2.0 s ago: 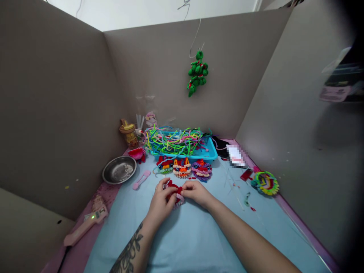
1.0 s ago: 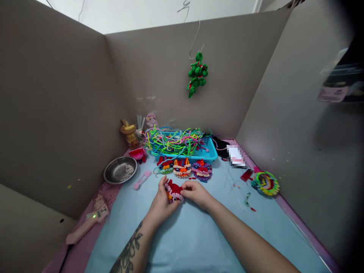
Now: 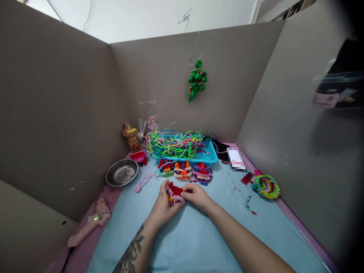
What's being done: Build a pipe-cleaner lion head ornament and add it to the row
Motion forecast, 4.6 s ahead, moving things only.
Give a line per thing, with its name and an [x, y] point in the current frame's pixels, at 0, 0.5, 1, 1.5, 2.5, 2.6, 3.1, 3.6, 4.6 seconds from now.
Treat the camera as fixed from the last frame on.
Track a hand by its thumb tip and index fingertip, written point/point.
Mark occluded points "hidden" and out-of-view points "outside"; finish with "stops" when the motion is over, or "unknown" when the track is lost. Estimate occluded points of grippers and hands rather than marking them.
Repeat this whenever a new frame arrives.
left hand: [179, 203]/[168, 180] [179, 201]/[179, 189] [180, 202]/[180, 191] [180, 201]/[179, 190] [178, 199]/[178, 189] [178, 199]/[178, 189] [177, 200]/[180, 190] [178, 200]/[179, 191] [168, 189]/[165, 179]
right hand: [181, 195]/[183, 196] [182, 190]/[184, 192] [181, 191]/[185, 194] [182, 191]/[184, 194] [188, 187]/[188, 182] [186, 189]/[186, 184] [182, 190]/[185, 195] [182, 191]/[185, 195] [182, 196]/[186, 193]

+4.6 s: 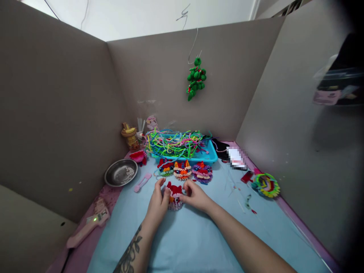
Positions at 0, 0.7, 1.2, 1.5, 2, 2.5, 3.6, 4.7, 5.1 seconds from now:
left hand: [168, 189]/[165, 179] [175, 195]/[177, 187] [176, 196]/[177, 187] [175, 195]/[177, 187] [177, 197]/[178, 188] [174, 194]/[177, 188] [173, 194]/[174, 190] [173, 195]/[178, 192] [162, 187]/[164, 181]
right hand: [181, 196]/[186, 193] [183, 187]/[181, 185] [182, 188]/[182, 190] [182, 185]/[181, 187] [181, 187]/[182, 191] [181, 187]/[182, 192] [181, 192]/[179, 187] stops

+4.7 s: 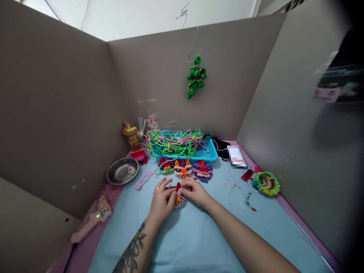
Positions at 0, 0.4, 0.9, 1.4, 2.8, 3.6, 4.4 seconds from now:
left hand: [174, 193]/[178, 190] [163, 185]/[165, 179] [165, 185]/[165, 181] [163, 184]/[165, 181] [157, 198]/[161, 192] [163, 200]/[167, 194] [159, 203]/[165, 197]
right hand: [180, 190]/[180, 189] [182, 190]/[179, 187] [181, 186]/[179, 187] [182, 188]/[181, 188] [189, 196]/[187, 186] [188, 199]/[183, 185] [189, 201]/[182, 187]

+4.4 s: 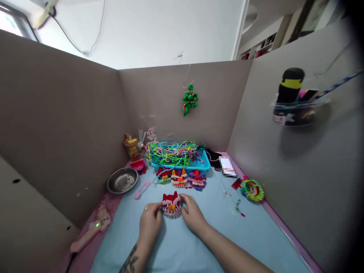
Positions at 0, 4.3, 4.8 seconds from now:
right hand: [185, 208]/[179, 194] [180, 152]/[175, 146] [178, 156]/[176, 148]

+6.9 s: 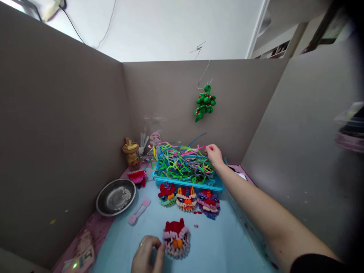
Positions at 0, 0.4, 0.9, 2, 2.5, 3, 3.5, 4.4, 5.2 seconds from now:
hot pink pipe cleaner: [192, 150] [205, 142] [205, 159] [153, 272] [163, 268] outside outside outside [103, 272]
right hand: [206, 148]/[205, 150] [226, 139]/[225, 140] [223, 160]/[223, 162] outside outside outside outside [199, 259]/[196, 256] [160, 232]/[154, 232]

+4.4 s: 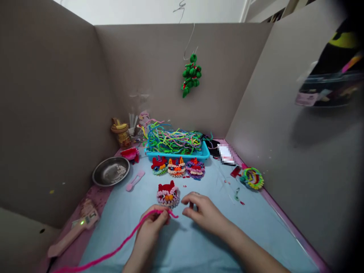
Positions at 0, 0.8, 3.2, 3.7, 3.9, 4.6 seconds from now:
hot pink pipe cleaner: [128, 239] [104, 224] [155, 209] [147, 254] [147, 247] [144, 238]
left hand: [167, 211]/[166, 213] [124, 209]/[123, 211] [177, 205]/[176, 202] [178, 224]/[179, 221] [176, 223]/[176, 220] [177, 216]/[177, 214]
right hand: [185, 206]/[182, 205] [152, 193]/[147, 194] [181, 203]/[179, 203] [184, 222]/[181, 224] [183, 222]/[180, 221] [187, 217]/[183, 217]

